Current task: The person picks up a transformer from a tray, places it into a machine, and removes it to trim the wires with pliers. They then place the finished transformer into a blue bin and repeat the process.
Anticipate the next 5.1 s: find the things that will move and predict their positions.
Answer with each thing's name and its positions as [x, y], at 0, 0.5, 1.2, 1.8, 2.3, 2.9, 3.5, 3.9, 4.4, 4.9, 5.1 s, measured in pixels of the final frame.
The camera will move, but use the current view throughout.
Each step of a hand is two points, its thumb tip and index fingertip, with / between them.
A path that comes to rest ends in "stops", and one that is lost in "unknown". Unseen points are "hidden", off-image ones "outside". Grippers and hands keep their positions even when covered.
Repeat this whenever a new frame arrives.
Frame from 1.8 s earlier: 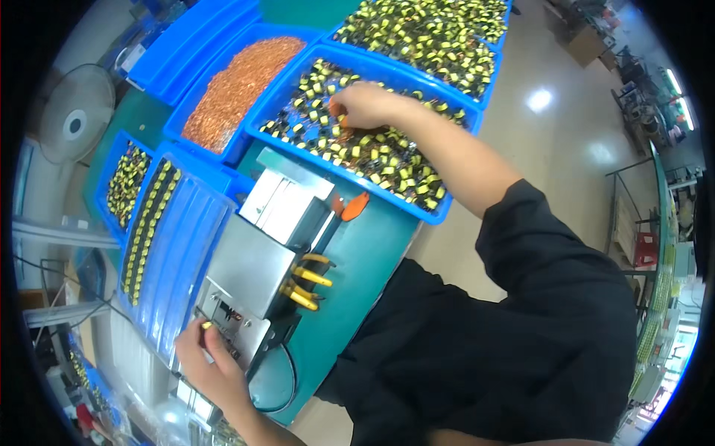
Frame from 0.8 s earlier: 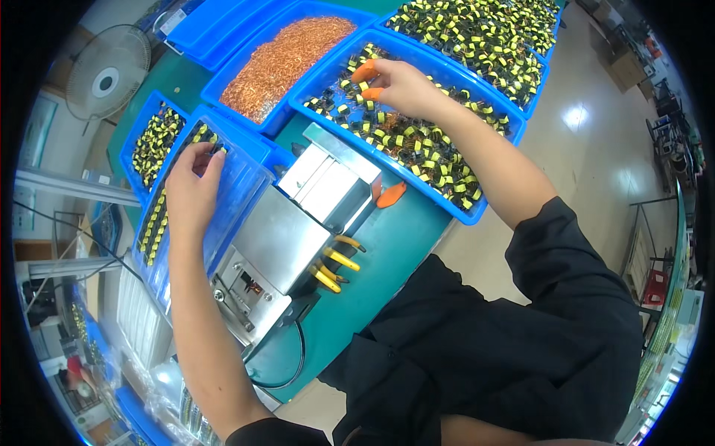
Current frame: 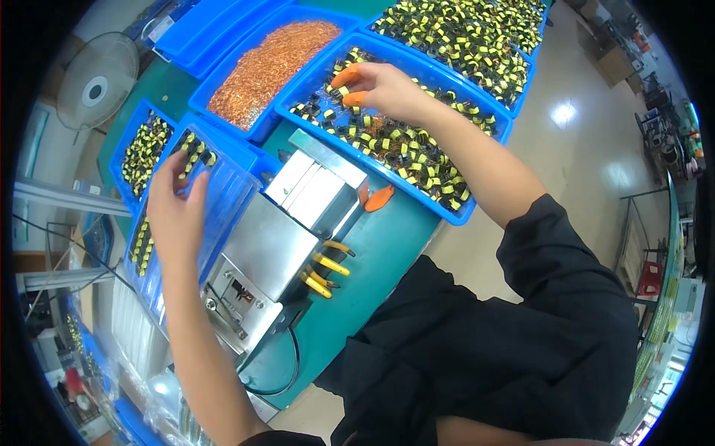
yellow and black transformer: [343, 90] [225, 295] [261, 306] [241, 286] [241, 287] [239, 293] [236, 299] [212, 305] [194, 170] [205, 166] [205, 166]
yellow and black transformer: hidden hidden hidden hidden hidden hidden hidden hidden hidden [358, 93] [351, 79]
left hand: [201, 178]/[184, 159] [214, 316]/[208, 307] [216, 311]/[206, 308] [199, 317]/[192, 306] [211, 317]/[206, 312] [231, 318]/[211, 307] [246, 322]/[227, 302] [218, 304]/[208, 293] [196, 172]/[187, 160] [204, 182]/[192, 158] [192, 272]/[177, 250]
right hand: [344, 100]/[335, 86] [249, 295]/[222, 279] [283, 305]/[260, 295] [258, 280]/[241, 272] [257, 281]/[241, 278] [246, 299]/[231, 298] [358, 64]/[352, 55] [366, 99]/[354, 91] [351, 89]/[355, 82] [340, 87]/[341, 83] [339, 87]/[330, 76]

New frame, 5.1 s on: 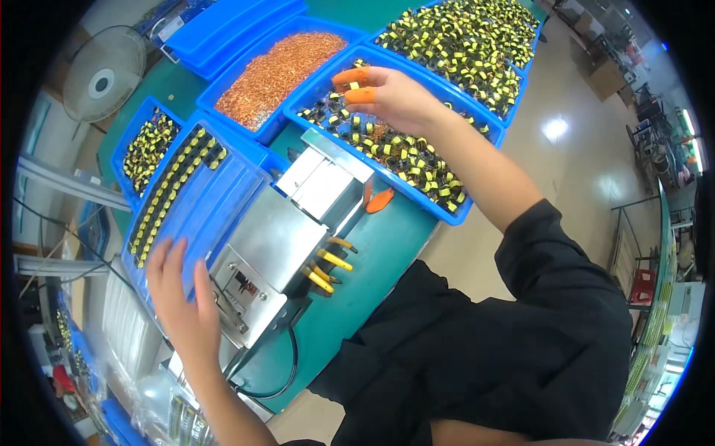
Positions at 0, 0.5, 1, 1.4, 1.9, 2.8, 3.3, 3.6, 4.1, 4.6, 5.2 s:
yellow and black transformer: [354, 87] [243, 271] [235, 293] [236, 292] [238, 290] [175, 245] [204, 168] stops
yellow and black transformer: hidden hidden hidden hidden hidden [378, 80] [349, 76] [335, 84] [260, 241] [236, 300] [247, 269]
left hand: [193, 264]/[180, 241] [208, 310]/[195, 299] [211, 309]/[198, 301] [227, 314]/[209, 300] [250, 317]/[233, 293] [181, 248]/[167, 233] [207, 170]/[198, 156] [206, 177]/[195, 164] [259, 269]/[241, 245] [230, 308]/[235, 298] [211, 309]/[204, 302]
right hand: [343, 93]/[334, 83] [259, 266]/[241, 265] [246, 288]/[234, 287] [251, 292]/[239, 287] [306, 101]/[294, 86] [376, 86]/[372, 71] [348, 83]/[343, 70] [341, 90]/[334, 74] [268, 242]/[248, 226] [256, 300]/[220, 296] [261, 268]/[242, 262]

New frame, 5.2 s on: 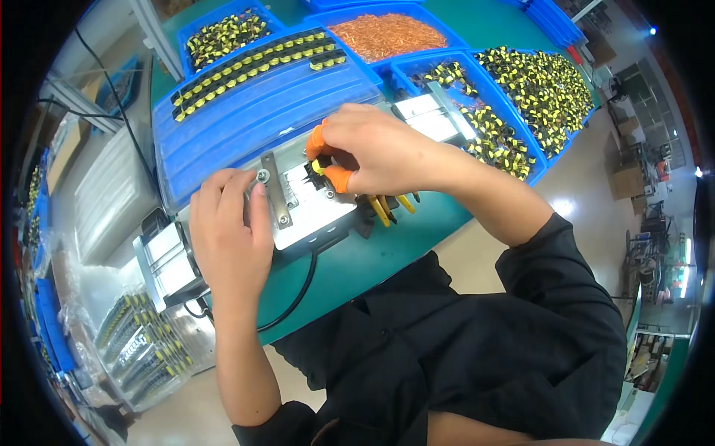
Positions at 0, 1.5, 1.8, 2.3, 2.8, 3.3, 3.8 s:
yellow and black transformer: [317, 167] [293, 185] [284, 188] [245, 110] [289, 70] [306, 69] [306, 69]
yellow and black transformer: hidden hidden hidden hidden [462, 73] [386, 105] [312, 172]
left hand: [255, 189]/[251, 178] [289, 213]/[289, 185] [277, 211]/[272, 185] [245, 114]/[240, 98] [293, 74]/[288, 60] [296, 74]/[289, 55] [251, 197]/[242, 184]
right hand: [334, 171]/[318, 157] [445, 66]/[444, 40] [466, 81]/[463, 72] [459, 96]/[456, 85] [462, 76]/[458, 64] [398, 117]/[384, 93] [329, 175]/[315, 165]

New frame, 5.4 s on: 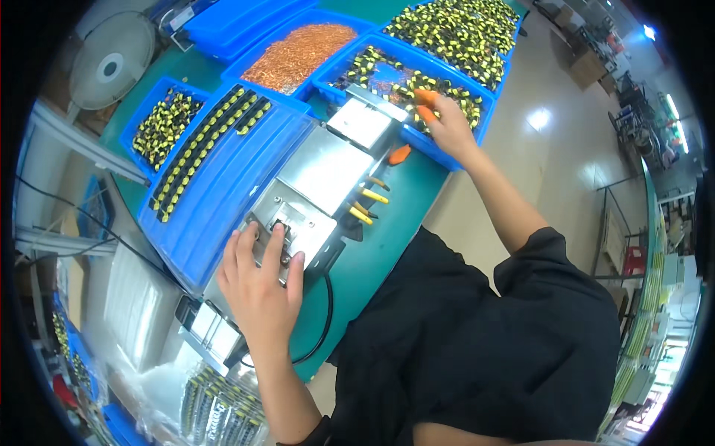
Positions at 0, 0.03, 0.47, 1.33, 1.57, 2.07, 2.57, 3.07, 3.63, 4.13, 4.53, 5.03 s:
yellow and black transformer: [281, 229] [280, 229] [278, 231] [273, 236] [271, 237] [235, 210] [227, 153] [237, 136] stops
yellow and black transformer: hidden hidden hidden hidden hidden hidden [374, 73] [349, 115] [327, 156] [308, 194] [295, 223] [279, 219]
left hand: [298, 258]/[280, 231] [297, 258]/[279, 230] [298, 259]/[281, 227] [288, 267]/[275, 234] [273, 261]/[252, 232] [241, 216]/[228, 206] [232, 153]/[222, 145] [243, 164]/[227, 152] [256, 249]/[242, 240] [259, 247]/[245, 238] [257, 246]/[244, 238] [262, 246]/[250, 238]
right hand: [420, 106]/[414, 91] [425, 109]/[420, 92] [417, 120]/[416, 97] [410, 144]/[402, 121] [417, 113]/[409, 99] [370, 103]/[368, 97] [375, 78]/[367, 72] [357, 118]/[343, 112] [288, 219]/[298, 206] [288, 214]/[297, 203] [286, 212]/[301, 202] [278, 209]/[278, 215]

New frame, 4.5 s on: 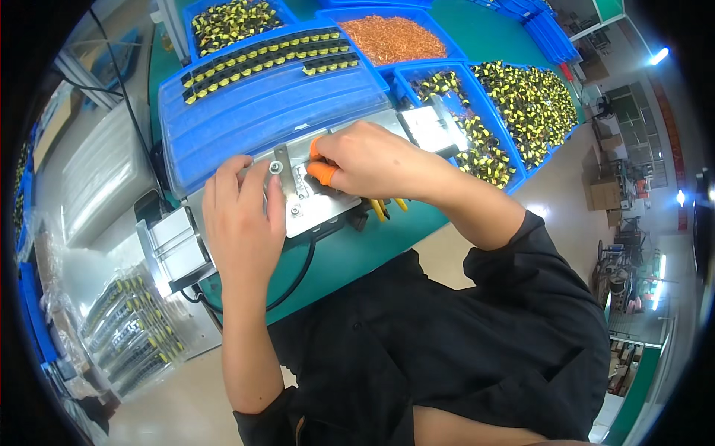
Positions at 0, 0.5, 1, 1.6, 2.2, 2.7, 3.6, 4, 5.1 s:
yellow and black transformer: [318, 182] [311, 169] [307, 185] outside hidden hidden hidden hidden hidden
left hand: [272, 182]/[264, 167] [276, 186]/[270, 170] [288, 199]/[282, 184] stops
right hand: [319, 166]/[334, 166] [318, 159]/[310, 165] [318, 180]/[292, 166] outside [454, 119]/[456, 109] [451, 117]/[448, 103] [317, 173]/[325, 163] [313, 171]/[329, 163] [317, 190]/[307, 181]

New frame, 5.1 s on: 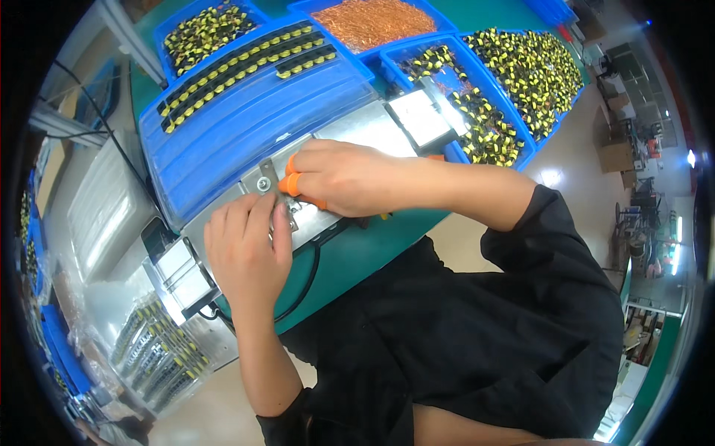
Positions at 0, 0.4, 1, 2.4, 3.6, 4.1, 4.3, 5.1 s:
yellow and black transformer: hidden hidden [288, 196] [271, 78] stops
yellow and black transformer: hidden hidden hidden [433, 147] [317, 195] [318, 211] [319, 182] hidden
yellow and black transformer: hidden hidden hidden [419, 140] [289, 238] [277, 252] [272, 257] [227, 237]
left hand: [279, 209]/[270, 197] [295, 224]/[285, 189] [288, 215]/[280, 189] [386, 148]/[365, 108] [319, 216]/[305, 211] [309, 225]/[303, 224] [286, 225]/[277, 223] [243, 210]/[241, 211]
right hand: [310, 197]/[299, 190] [312, 166]/[307, 132] [443, 62]/[442, 59] [442, 145]/[425, 133] [336, 205]/[317, 181] [336, 218]/[308, 193] [335, 193]/[315, 170] [306, 199]/[303, 192]

